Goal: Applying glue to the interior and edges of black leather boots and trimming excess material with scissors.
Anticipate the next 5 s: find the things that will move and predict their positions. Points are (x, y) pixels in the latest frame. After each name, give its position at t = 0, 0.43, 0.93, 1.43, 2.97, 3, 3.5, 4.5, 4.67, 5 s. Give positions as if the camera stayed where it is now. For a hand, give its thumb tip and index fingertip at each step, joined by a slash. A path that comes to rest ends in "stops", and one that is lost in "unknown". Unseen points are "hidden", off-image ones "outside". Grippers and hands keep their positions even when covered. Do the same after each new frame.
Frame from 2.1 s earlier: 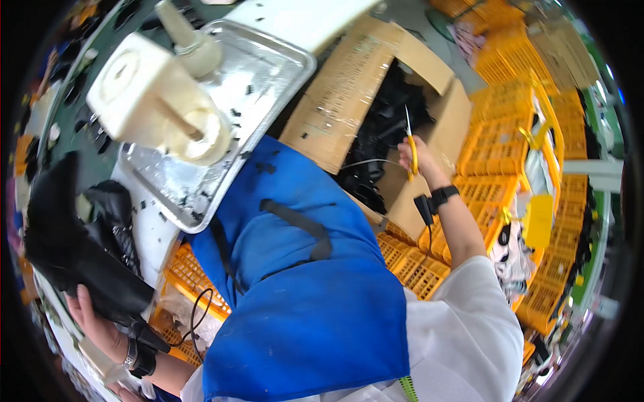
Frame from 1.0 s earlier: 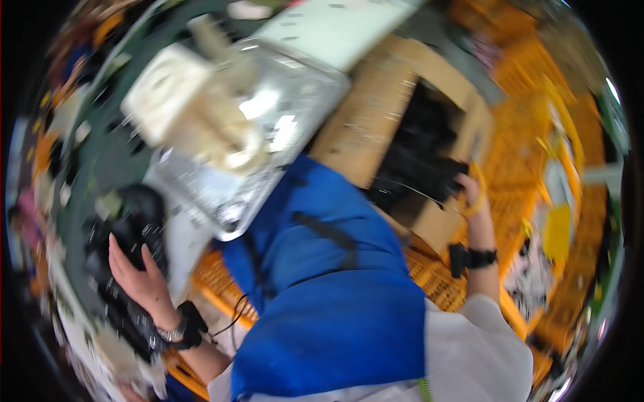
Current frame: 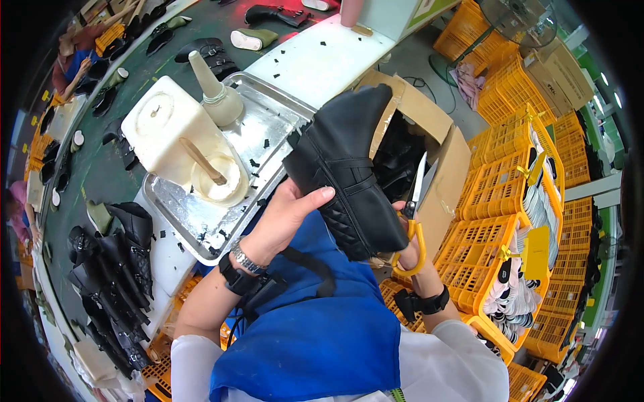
black quilted boot upper: (347, 171) (295, 152) (286, 241) (279, 255) (285, 257) (285, 257) (286, 257) (279, 255) (252, 262) (193, 291)
yellow-handled scissors: (413, 221) (466, 221) (459, 214) (373, 259) (395, 241) (391, 247) (385, 264) (415, 164) (397, 115) (325, 68)
left hand: (331, 192)/(331, 166) (254, 225)/(243, 183) (261, 248)/(263, 216) (277, 257)/(277, 237) (281, 258)/(281, 238) (281, 258)/(281, 238) (285, 261)/(281, 242) (271, 266)/(266, 244) (237, 278)/(231, 249) (186, 320)/(165, 293)
right hand: (381, 236)/(393, 206) (461, 212)/(469, 207) (447, 211)/(452, 196) (374, 268)/(363, 247) (388, 251)/(385, 229) (387, 254)/(383, 232) (386, 275)/(373, 259) (402, 182)/(404, 160) (390, 135)/(389, 110) (326, 75)/(330, 63)

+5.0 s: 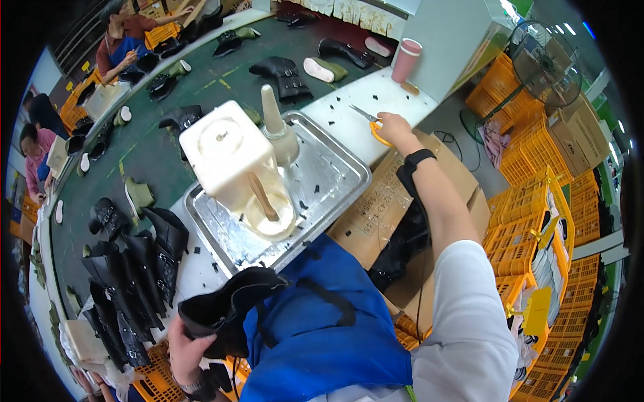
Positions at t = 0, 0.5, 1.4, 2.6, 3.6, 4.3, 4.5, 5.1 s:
black quilted boot upper: (226, 312) (191, 274) (214, 290) (203, 258) (243, 300) (213, 272) (202, 272) (191, 282)
left hand: (215, 336)/(197, 307) (208, 308)/(173, 289) (242, 317)/(176, 297) (229, 297)/(201, 265) (259, 330)/(220, 286) (235, 312)/(198, 274) (223, 302)/(194, 278) (199, 309)/(187, 283)
right hand: (374, 130)/(379, 118) (343, 159)/(337, 162) (230, 274)/(222, 266) (210, 328)/(221, 314) (133, 345)/(111, 340) (344, 211)/(341, 196) (302, 214)/(306, 181) (259, 205)/(264, 191)

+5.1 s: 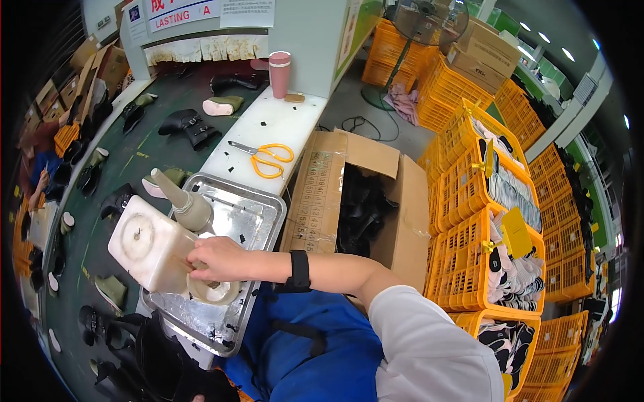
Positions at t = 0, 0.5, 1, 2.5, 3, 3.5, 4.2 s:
black quilted boot upper: (181, 370) (188, 357) (181, 362) (210, 360) (208, 349) (192, 344) (193, 347)
wooden glue brush: (191, 269) (206, 247) (202, 256) (189, 289) (164, 294) (156, 276) (167, 280)
left hand: (200, 390)/(180, 372) (213, 392)/(186, 360) (212, 330)/(212, 292) (217, 399)/(207, 348) (236, 386)/(181, 343) (220, 368)/(170, 346) (222, 374)/(166, 348)
right hand: (195, 279)/(195, 265) (204, 248)/(207, 242) (204, 263)/(210, 260) (198, 295)/(194, 294) (169, 300)/(168, 297) (160, 282)/(163, 280) (167, 286)/(169, 283)

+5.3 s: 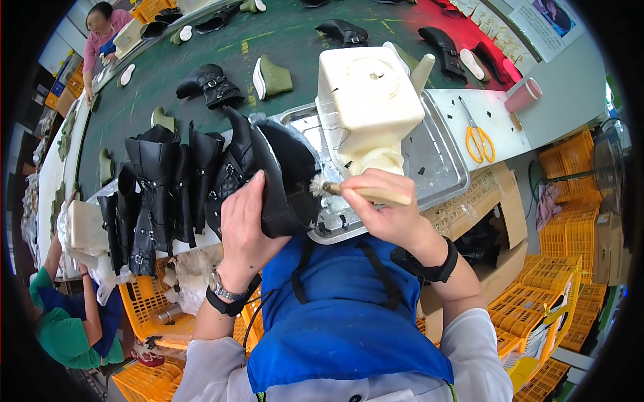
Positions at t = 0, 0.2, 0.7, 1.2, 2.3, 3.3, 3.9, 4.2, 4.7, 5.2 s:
black quilted boot upper: (282, 181) (272, 172) (276, 173) (280, 176) (312, 251) (311, 251) (256, 179) (267, 185) (284, 170) (287, 170)
wooden glue brush: (360, 192) (357, 208) (358, 194) (406, 164) (369, 188) (368, 202) (414, 197) (367, 237) (412, 201) (385, 199)
left hand: (284, 221)/(261, 171) (276, 215)/(255, 170) (270, 207)/(262, 179) (276, 223)/(244, 172) (279, 254)/(328, 235) (281, 262)/(327, 237) (253, 208)/(225, 186) (259, 207)/(240, 194) (279, 209)/(252, 178) (285, 215)/(263, 178)
right hand: (347, 191)/(349, 187) (340, 212)/(341, 210) (344, 197)/(343, 195) (394, 166)/(393, 161) (356, 199)/(343, 187) (352, 209)/(344, 197) (424, 187)/(407, 187) (350, 243)/(347, 234) (393, 201)/(398, 186) (374, 196)/(377, 186)

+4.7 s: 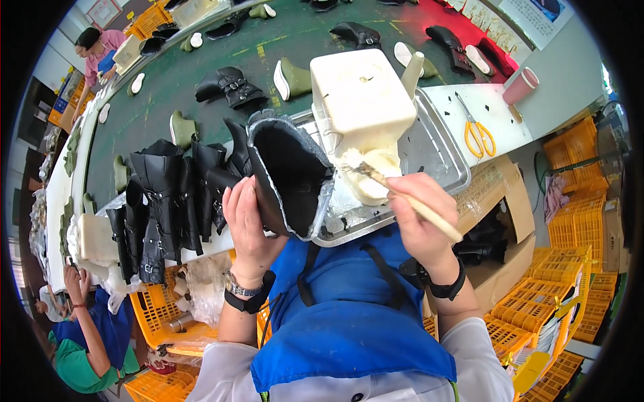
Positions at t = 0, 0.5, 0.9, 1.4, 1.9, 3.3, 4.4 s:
black quilted boot upper: (284, 176) (284, 176) (238, 163) (267, 181) (274, 156) (172, 123) (172, 123)
wooden glue brush: (404, 198) (378, 198) (399, 188) (340, 220) (357, 195) (437, 174) (447, 201)
black leather boot upper: (136, 216) (136, 216) (136, 216) (136, 216) (136, 216) (136, 216) (87, 211)
left hand: (280, 213)/(250, 184) (286, 219)/(260, 183) (282, 211)/(232, 177) (227, 195)/(264, 163) (288, 202)/(284, 169) (119, 141)/(118, 134) (99, 227)/(87, 226)
right hand: (385, 199)/(389, 184) (368, 196)/(369, 185) (382, 196)/(380, 177) (313, 250)/(324, 240) (315, 231)/(341, 213) (410, 191)/(423, 181) (427, 211)/(436, 202)

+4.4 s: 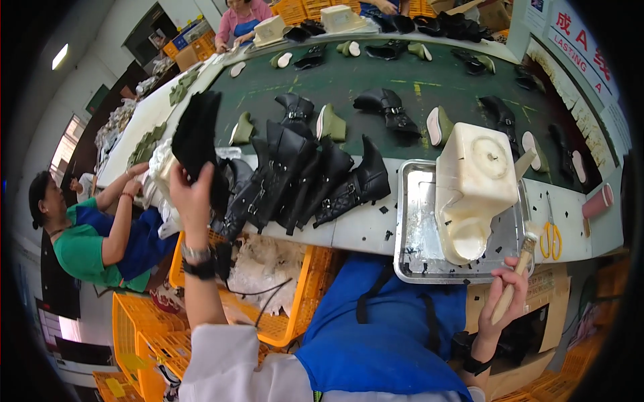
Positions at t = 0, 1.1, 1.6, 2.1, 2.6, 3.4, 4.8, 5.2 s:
wooden glue brush: (513, 276) (508, 236) (500, 243) (488, 241) (510, 228) (476, 246) (454, 208) (458, 216)
black leather boot upper: (201, 146) (415, 214) (375, 217) (383, 232) (393, 258) (386, 255) (406, 241) (402, 229)
left hand: (208, 165)/(193, 157) (396, 264)/(400, 203) (351, 253)/(363, 223) (350, 264)/(368, 240) (355, 279)/(380, 265) (345, 280)/(379, 252) (383, 266)/(397, 232) (379, 258)/(393, 221)
right hand: (496, 280)/(506, 274) (497, 238)/(503, 221) (491, 237)/(489, 236) (480, 242)/(483, 243) (503, 221)/(497, 222) (460, 244)/(462, 241) (443, 208)/(449, 214) (448, 213)/(449, 213)

